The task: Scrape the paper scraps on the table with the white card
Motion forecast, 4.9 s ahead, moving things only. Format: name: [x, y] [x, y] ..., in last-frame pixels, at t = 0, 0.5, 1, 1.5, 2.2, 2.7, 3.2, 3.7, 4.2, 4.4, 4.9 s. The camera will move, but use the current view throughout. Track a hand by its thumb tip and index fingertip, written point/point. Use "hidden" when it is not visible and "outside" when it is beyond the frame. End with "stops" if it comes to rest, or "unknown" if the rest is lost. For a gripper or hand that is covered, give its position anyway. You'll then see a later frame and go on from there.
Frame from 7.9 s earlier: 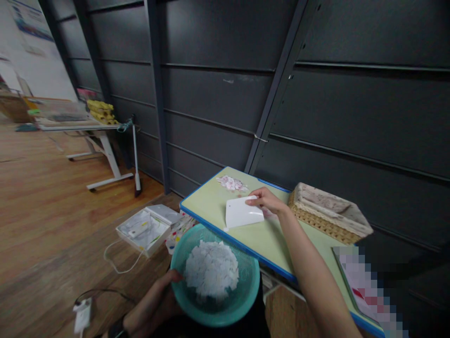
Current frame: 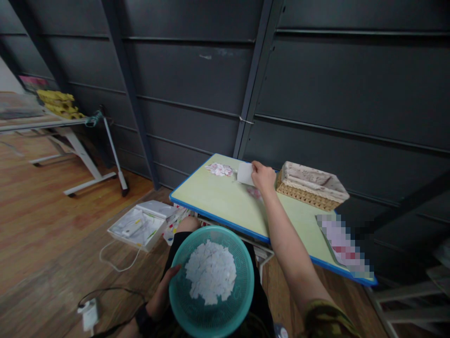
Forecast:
white card: [246, 174] [245, 175] [247, 172] [248, 174] [252, 177] [254, 174] [253, 176] [247, 179] [244, 181] [243, 181] [240, 188]
teal plastic basket of paper scraps: hidden [212, 281] [211, 280] [212, 280] [212, 279] [211, 279] [211, 279] [211, 278] [211, 278] [210, 277] [203, 257]
small white paper scrap: hidden hidden [238, 185] [238, 185] [238, 185] [238, 185] [238, 185] [234, 187] [229, 193] stops
right hand: [255, 168]/[253, 164] [255, 167]/[253, 164] [257, 166]/[255, 162] [258, 166]/[254, 163] [263, 168]/[260, 165] [266, 167]/[262, 164] [264, 168]/[260, 166] [258, 169]/[255, 167] [253, 170]/[249, 169] [253, 171]/[250, 169] [248, 197]/[246, 195]

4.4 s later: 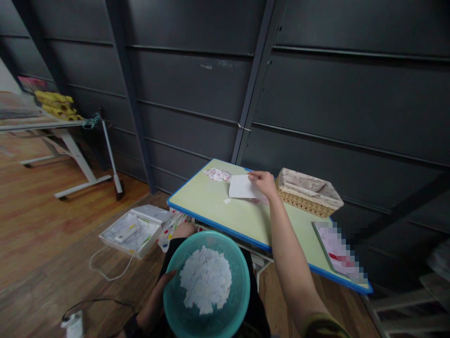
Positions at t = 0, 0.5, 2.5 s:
teal plastic basket of paper scraps: [207, 285] [200, 265] [206, 282]
left hand: [179, 272]/[187, 270] [174, 257]/[177, 252] [175, 268]/[186, 270]
right hand: [252, 177]/[248, 175] [246, 203]/[244, 201] [253, 187]/[251, 188]

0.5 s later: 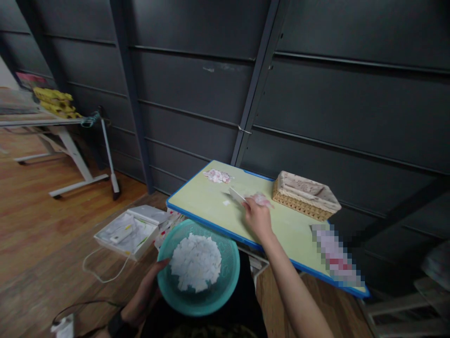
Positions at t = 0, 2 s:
teal plastic basket of paper scraps: [198, 267] [204, 284]
left hand: [172, 258]/[175, 253] [173, 270]/[184, 272]
right hand: [246, 205]/[243, 203] [252, 189]/[250, 190]

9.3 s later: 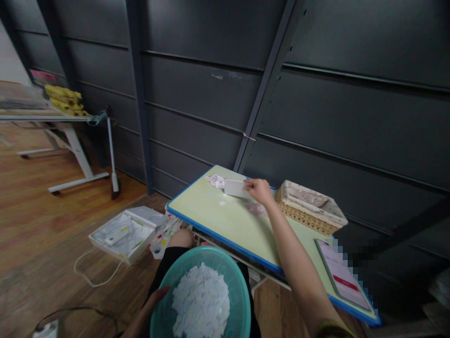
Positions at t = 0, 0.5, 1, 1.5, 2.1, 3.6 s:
white card: [236, 188] [234, 193] [228, 200] [223, 205] [228, 201] [238, 196]
teal plastic basket of paper scraps: hidden [201, 299] [199, 287] [197, 273] [196, 271] [200, 276]
small white paper scrap: [222, 203] [222, 203] hidden hidden [212, 211] [206, 222]
right hand: [246, 187]/[243, 183] [245, 190]/[240, 186] [239, 197]/[234, 195] [233, 200]/[229, 195] [236, 198]/[230, 194] [246, 192]/[241, 188]

